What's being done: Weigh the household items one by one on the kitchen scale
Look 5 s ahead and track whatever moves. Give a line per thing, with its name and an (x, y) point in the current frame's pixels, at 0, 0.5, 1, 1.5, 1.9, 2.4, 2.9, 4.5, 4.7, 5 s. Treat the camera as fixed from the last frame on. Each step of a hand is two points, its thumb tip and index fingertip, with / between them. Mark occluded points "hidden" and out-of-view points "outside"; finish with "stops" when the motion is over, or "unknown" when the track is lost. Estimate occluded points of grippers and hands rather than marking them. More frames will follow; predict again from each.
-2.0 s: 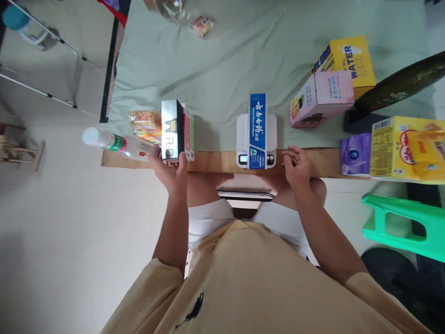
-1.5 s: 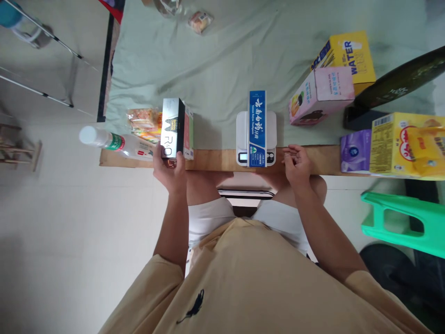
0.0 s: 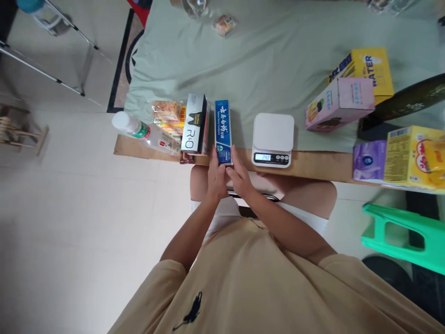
blue toothpaste box: (222, 132) (218, 131) (217, 128) (219, 124) (219, 124) (219, 124) (219, 124) (217, 128) (214, 127) (215, 123)
small yellow packet: (437, 156) (437, 156) (437, 156) (437, 156) (437, 156) outside (426, 139) (273, 133) stops
left hand: (222, 164)/(214, 147) (220, 182)/(222, 170) (213, 175)/(213, 163) (250, 186)/(251, 183) (331, 188)/(328, 187) outside/(443, 159) (433, 181)/(425, 141) unknown
right hand: (225, 168)/(228, 146) (221, 162)/(225, 146) (218, 158)/(220, 143) (296, 185)/(289, 183) (433, 203)/outside unknown

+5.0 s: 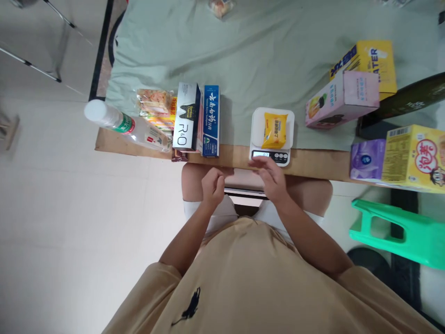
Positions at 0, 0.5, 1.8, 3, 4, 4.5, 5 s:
small yellow packet: (275, 130) (275, 130) (271, 127) (179, 115) hidden hidden (178, 116)
yellow cream puff snack box: (419, 158) (419, 158) (419, 158) (419, 158) (419, 158) (416, 152) (299, 136)
left hand: (221, 175)/(223, 182) (245, 160)/(236, 174) (277, 149)/(274, 126) unknown
right hand: (256, 168)/(249, 159) (318, 155)/(308, 163) (276, 145)/(269, 130) (176, 143)/(170, 120) (418, 196)/outside (404, 189)/(431, 179) (305, 175)/(321, 147)

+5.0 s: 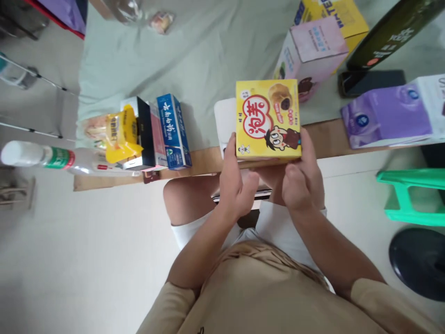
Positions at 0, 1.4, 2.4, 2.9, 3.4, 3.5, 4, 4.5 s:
yellow cream puff snack box: (268, 119) (236, 111) (236, 111) (236, 111) (235, 111) (234, 112) (188, 110) (162, 117)
left hand: (255, 176)/(238, 134) (217, 163)/(219, 178) (214, 156)/(218, 165) (216, 154)/(215, 136) (222, 156)/(215, 128) (222, 157)/(215, 128) (196, 161)/(170, 127) (176, 155)/(147, 127)
right hand: (277, 163)/(289, 123) (281, 149)/(266, 146) (274, 146)/(272, 138) (267, 142)/(269, 125) (250, 139)/(258, 115) (250, 138)/(258, 117) (215, 137)/(224, 113) (193, 138)/(199, 117)

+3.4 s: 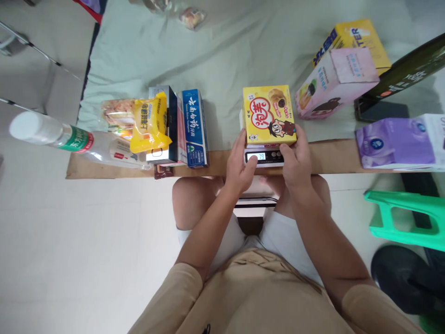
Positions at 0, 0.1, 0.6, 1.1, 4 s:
yellow cream puff snack box: (269, 116) (269, 117) (233, 107) (213, 110) (188, 72)
left hand: (252, 158)/(246, 130) (252, 159)/(246, 130) (237, 159)/(213, 120) (218, 151)/(192, 117) (299, 181)/(302, 168)
right hand: (280, 145)/(290, 124) (280, 144)/(290, 125) (253, 138)/(259, 116) (235, 135)/(237, 116) outside

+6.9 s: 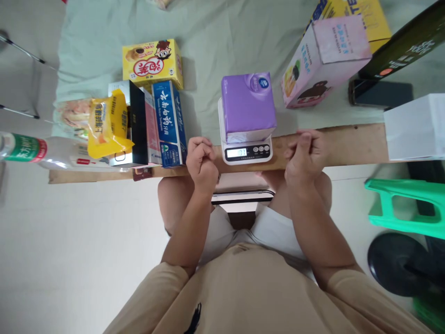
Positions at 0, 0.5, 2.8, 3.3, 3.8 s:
purple tissue pack: (248, 105) (248, 105) (190, 103) (165, 75) (142, 48)
left hand: (210, 150)/(213, 163) (211, 140)/(212, 140) (172, 134)/(169, 108) unknown
right hand: (304, 132)/(297, 132) (305, 130)/(308, 123) (198, 131)/(197, 104) unknown

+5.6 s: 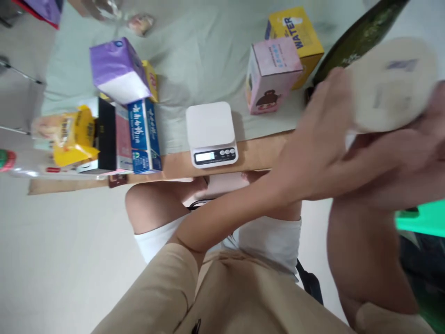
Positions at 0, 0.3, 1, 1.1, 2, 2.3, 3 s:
round Dove jar: (391, 85) (212, 110) (204, 115) stops
left hand: (352, 157)/(352, 135) (198, 133)/(183, 102) unknown

